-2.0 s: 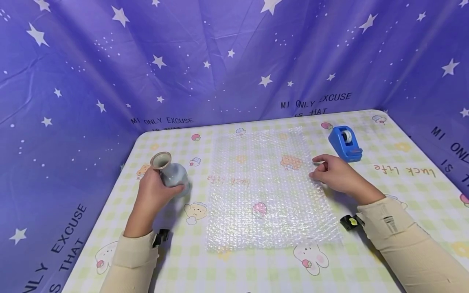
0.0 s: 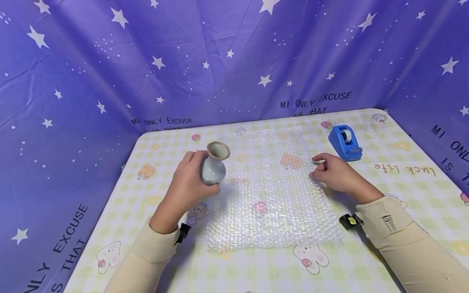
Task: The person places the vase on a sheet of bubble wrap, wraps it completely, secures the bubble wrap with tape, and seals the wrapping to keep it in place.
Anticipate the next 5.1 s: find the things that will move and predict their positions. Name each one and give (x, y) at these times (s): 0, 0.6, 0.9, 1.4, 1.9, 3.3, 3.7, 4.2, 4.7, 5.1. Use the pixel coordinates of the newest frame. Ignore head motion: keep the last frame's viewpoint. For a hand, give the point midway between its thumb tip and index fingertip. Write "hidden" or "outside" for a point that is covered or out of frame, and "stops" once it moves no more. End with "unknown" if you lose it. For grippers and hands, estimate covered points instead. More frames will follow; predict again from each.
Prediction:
pale blue ceramic vase: (214, 166) (236, 175) (244, 180) (258, 192) (268, 201) (282, 217) (284, 220) (286, 222) (286, 223) (282, 215)
left hand: (220, 171) (238, 181) (244, 184) (257, 195) (265, 205) (277, 217) (279, 220) (280, 221) (283, 225) (276, 221)

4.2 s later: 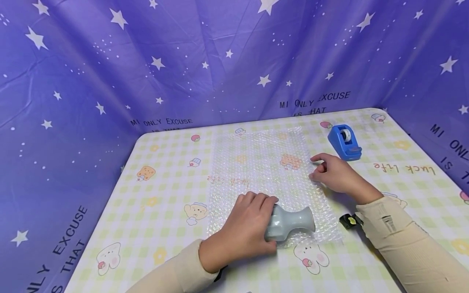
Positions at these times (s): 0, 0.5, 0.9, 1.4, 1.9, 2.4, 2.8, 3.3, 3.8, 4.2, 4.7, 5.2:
pale blue ceramic vase: (286, 222) (286, 223) (282, 215) (283, 217) (281, 219) (277, 221) (276, 221) (275, 221) (274, 221) (274, 219) (275, 216) (275, 215)
left hand: (280, 221) (282, 225) (276, 221) (276, 227) (275, 226) (274, 220) (271, 216) stops
right hand: (317, 168) (317, 167) (313, 169) (310, 176) (286, 209) (285, 229) (285, 229) (284, 224) (283, 220) (282, 217) stops

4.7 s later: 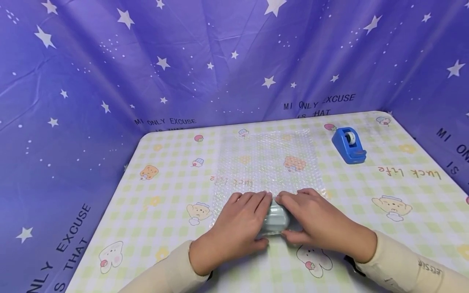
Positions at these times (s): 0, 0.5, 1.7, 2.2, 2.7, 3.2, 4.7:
pale blue ceramic vase: (278, 218) (279, 217) (282, 213) (282, 211) (282, 209) (282, 209) (280, 205)
left hand: (275, 217) (276, 218) (278, 217) (278, 212) (280, 211) (279, 210) (277, 205)
right hand: (285, 219) (285, 218) (286, 214) (286, 213) (285, 211) (285, 210) (285, 206)

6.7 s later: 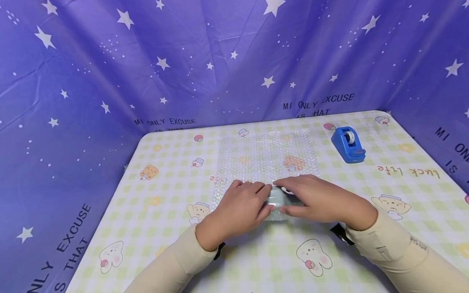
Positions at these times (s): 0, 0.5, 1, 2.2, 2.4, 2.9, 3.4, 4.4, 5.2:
left hand: (278, 199) (277, 197) (274, 197) (276, 189) (276, 189) (275, 189) (276, 188) stops
right hand: (283, 197) (287, 199) (290, 204) (290, 206) stops

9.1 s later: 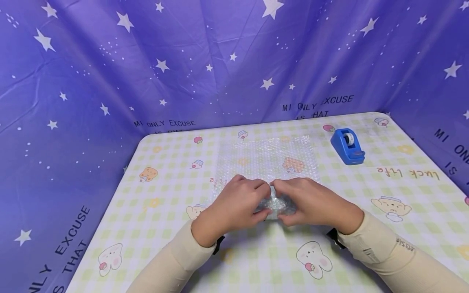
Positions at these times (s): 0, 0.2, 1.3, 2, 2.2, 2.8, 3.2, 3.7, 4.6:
right hand: (286, 208) (286, 208) (281, 203) (279, 201) stops

